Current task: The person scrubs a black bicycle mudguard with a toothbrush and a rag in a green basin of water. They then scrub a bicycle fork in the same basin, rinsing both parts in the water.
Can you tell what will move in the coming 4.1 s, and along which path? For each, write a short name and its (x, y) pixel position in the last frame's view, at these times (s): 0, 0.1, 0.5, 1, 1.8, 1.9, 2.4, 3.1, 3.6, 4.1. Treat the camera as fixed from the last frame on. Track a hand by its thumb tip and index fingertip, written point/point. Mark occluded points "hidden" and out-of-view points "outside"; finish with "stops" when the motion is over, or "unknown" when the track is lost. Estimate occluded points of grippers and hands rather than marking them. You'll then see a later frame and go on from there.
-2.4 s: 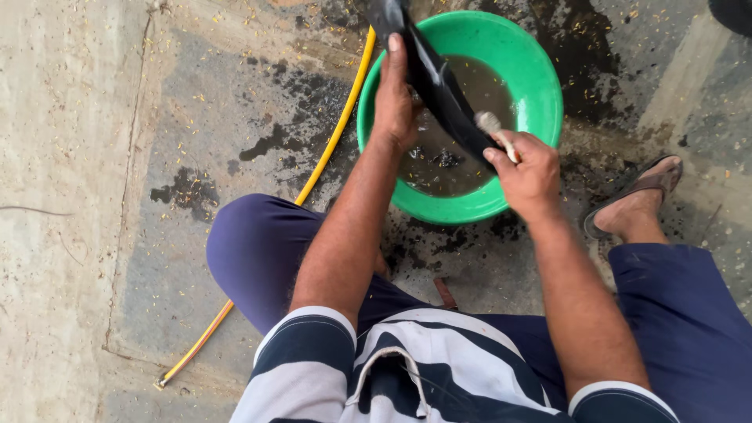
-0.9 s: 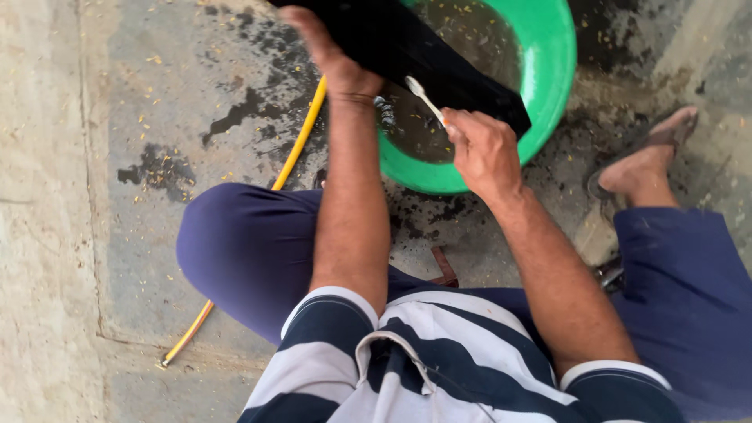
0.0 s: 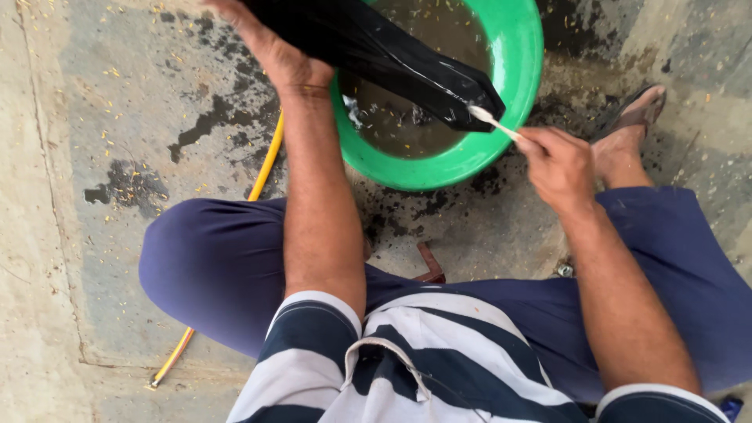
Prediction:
black bicycle mudguard: (370, 49) (366, 46) (348, 31) (330, 28) (332, 22) (335, 22) (326, 23) (402, 47) (427, 57) (427, 56)
white and orange toothbrush: (501, 127) (475, 121) (491, 102) (514, 117) (501, 128) (480, 122) (520, 120) (457, 68) outside (453, 19)
right hand: (511, 133)/(510, 125) (509, 133)/(508, 126) (516, 124)/(517, 111) (528, 120)/(528, 110) (517, 138)/(515, 129) (510, 136)/(509, 127) (526, 127)/(525, 121) (486, 72)/(490, 67) (473, 14)/(475, 13) (479, 15)/(483, 10)

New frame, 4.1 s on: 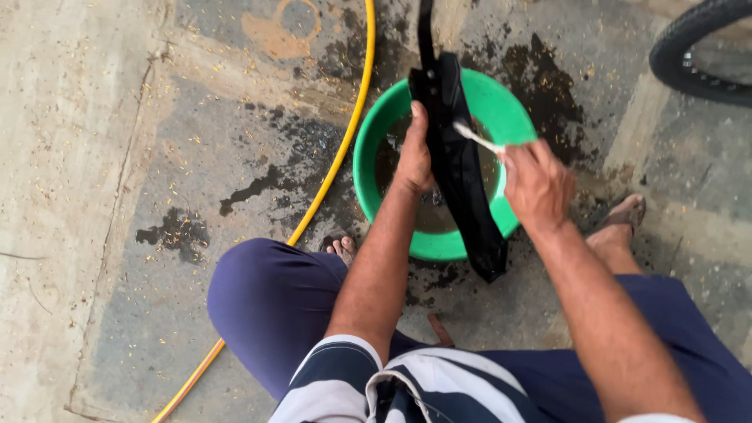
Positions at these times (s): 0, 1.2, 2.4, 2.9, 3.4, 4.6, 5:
black bicycle mudguard: (458, 165) (485, 211) (499, 156) (497, 161) (507, 165) (524, 166) (514, 163)
white and orange toothbrush: (484, 142) (505, 203) (421, 193) (437, 200) (502, 188) (485, 198) (504, 204)
left hand: (419, 107)/(460, 107) (380, 127)/(420, 117) (385, 166)/(415, 157) (384, 165)/(413, 155) (380, 165)/(413, 159) (435, 180)/(424, 169) (411, 194)/(408, 183)
right hand: (505, 142)/(508, 139) (510, 220)/(514, 207) (435, 206)/(430, 186) (449, 213)/(441, 195) (495, 205)/(495, 205) (488, 220)/(492, 196) (499, 226)/(510, 206)

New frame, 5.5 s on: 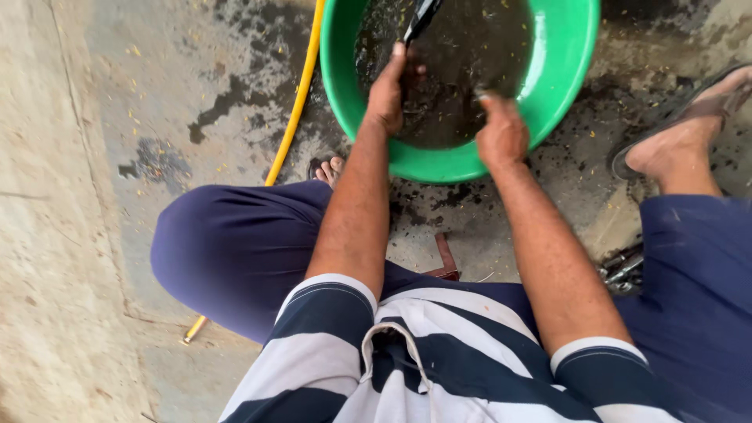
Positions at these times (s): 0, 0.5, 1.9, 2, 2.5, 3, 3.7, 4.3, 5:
black bicycle mudguard: (423, 16) (441, 38) (430, 28) (424, 24) (447, 11) (466, 1) (457, 4) outside outside
white and orange toothbrush: (483, 96) (433, 101) (461, 126) (464, 119) (432, 124) (460, 137) (457, 79) (460, 60) (475, 54)
left hand: (397, 42)/(422, 50) (406, 61)/(440, 67) (404, 52)/(424, 75) (400, 52)/(423, 73) (416, 52)/(427, 56) (448, 46)/(458, 63) (400, 46)/(459, 70) (397, 41)/(458, 65) (405, 41)/(463, 62)
right hand: (490, 119)/(483, 93) (450, 127)/(446, 114) (477, 136)/(472, 125) (476, 138)/(474, 126) (456, 133)/(452, 118) (491, 141)/(479, 128) (491, 82)/(482, 78) (490, 68)/(478, 61) (492, 62)/(483, 54)

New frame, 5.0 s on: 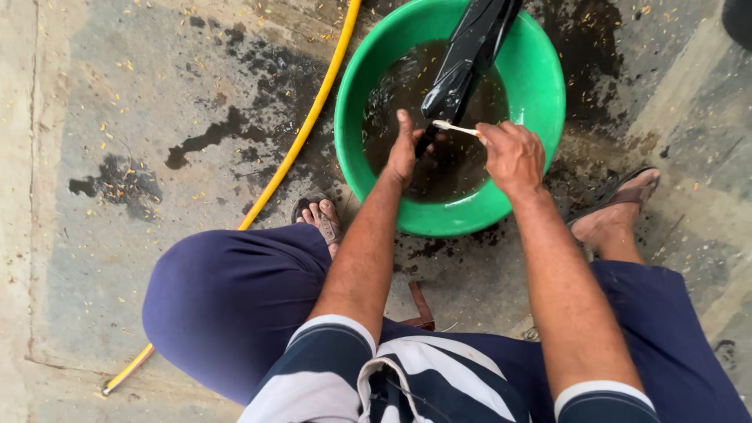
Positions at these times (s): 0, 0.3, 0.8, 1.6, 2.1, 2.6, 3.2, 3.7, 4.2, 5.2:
black bicycle mudguard: (472, 53) (492, 51) (507, 54) (537, 68) (486, 67) (492, 63) (496, 64) (502, 64) (514, 52) (482, 74)
white and orange toothbrush: (461, 129) (460, 136) (468, 61) (505, 73) (505, 93) (510, 119) (448, 206) (484, 171) (476, 177) (406, 147)
dark wet rag: hidden hidden hidden hidden hidden (440, 170) (451, 177) (488, 165) (498, 165) (485, 127)
left hand: (402, 108)/(446, 133) (448, 135)/(445, 140) (452, 143)/(445, 156) (457, 148)/(447, 155) (445, 133)/(444, 152) (438, 124)/(434, 150) (457, 128)/(473, 110) (481, 117)/(494, 100) (474, 128)/(488, 114) (458, 118)/(467, 132)
right hand: (474, 138)/(467, 130) (488, 145)/(478, 136) (526, 77)/(523, 72) (558, 92)/(553, 88) (507, 120)/(513, 106) (495, 135)/(500, 121) (444, 181)/(443, 164) (470, 173)/(489, 163) (480, 165)/(498, 153) (469, 131)/(470, 120)

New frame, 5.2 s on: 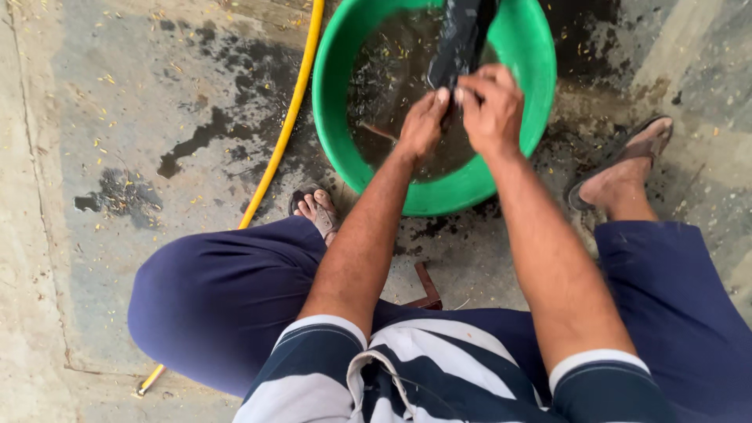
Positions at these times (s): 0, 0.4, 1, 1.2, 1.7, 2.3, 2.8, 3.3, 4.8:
black bicycle mudguard: (463, 35) (439, 40) (429, 18) (417, 18) (376, 1) (469, 30) (442, 36) (429, 48) (403, 63)
white and orange toothbrush: (378, 130) (378, 130) (378, 130) (378, 130) (378, 130) (378, 130) (378, 130) (378, 130) (389, 175)
dark wet rag: (470, 92) (473, 134) (464, 117) (468, 112) (461, 136) (457, 120) (456, 127) (474, 133) (469, 136)
left hand: (443, 87)/(455, 100) (433, 62)/(439, 85) (412, 32)/(429, 59) (401, 32)/(418, 56) (364, 14)/(391, 41) (426, 31)/(440, 79) (407, 34)/(431, 77) (397, 50)/(411, 96) (363, 106)/(375, 114)
right hand: (456, 98)/(455, 86) (463, 134)/(465, 123) (454, 119)/(460, 98) (448, 114)/(457, 99) (454, 140)/(455, 124) (449, 119)/(441, 106) (438, 122)/(439, 113) (467, 121)/(470, 119) (378, 144)/(378, 130)

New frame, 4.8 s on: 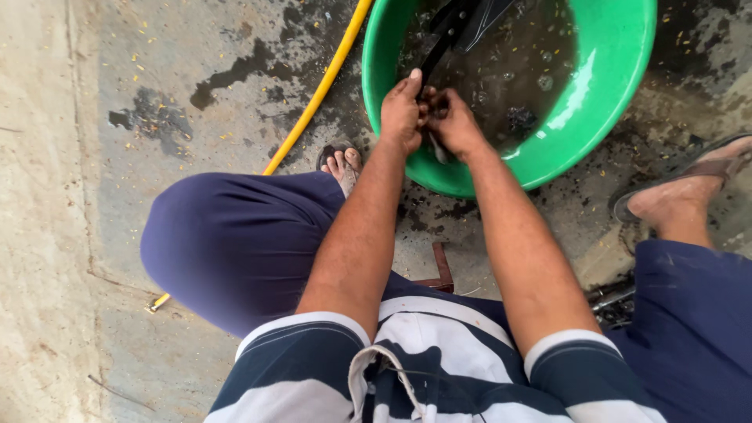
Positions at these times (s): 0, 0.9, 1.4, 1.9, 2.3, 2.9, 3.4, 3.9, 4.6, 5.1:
black bicycle mudguard: (470, 21) (495, 52) (500, 44) (507, 45) (515, 44) (509, 40) (507, 34) (514, 24) (517, 20) (528, 31)
white and orange toothbrush: (436, 145) (529, 153) (442, 126) (442, 128) (442, 124) (447, 128) (441, 119) (455, 134) (454, 133) (446, 101)
left hand: (416, 64)/(426, 75) (434, 87)/(451, 104) (398, 78)/(440, 105) (402, 76)/(452, 90) (410, 75)/(455, 93) (413, 71)/(454, 87) (401, 65)/(451, 78) (404, 61)/(458, 84) (403, 60)/(456, 83) (414, 62)/(449, 76)
right hand: (423, 109)/(426, 94) (496, 147)/(492, 134) (465, 138)/(458, 135) (460, 138)/(456, 133) (468, 137)/(465, 135) (465, 129)/(464, 125) (471, 134)/(471, 129) (472, 132)/(472, 128) (472, 132)/(473, 127) (439, 120)/(444, 105)

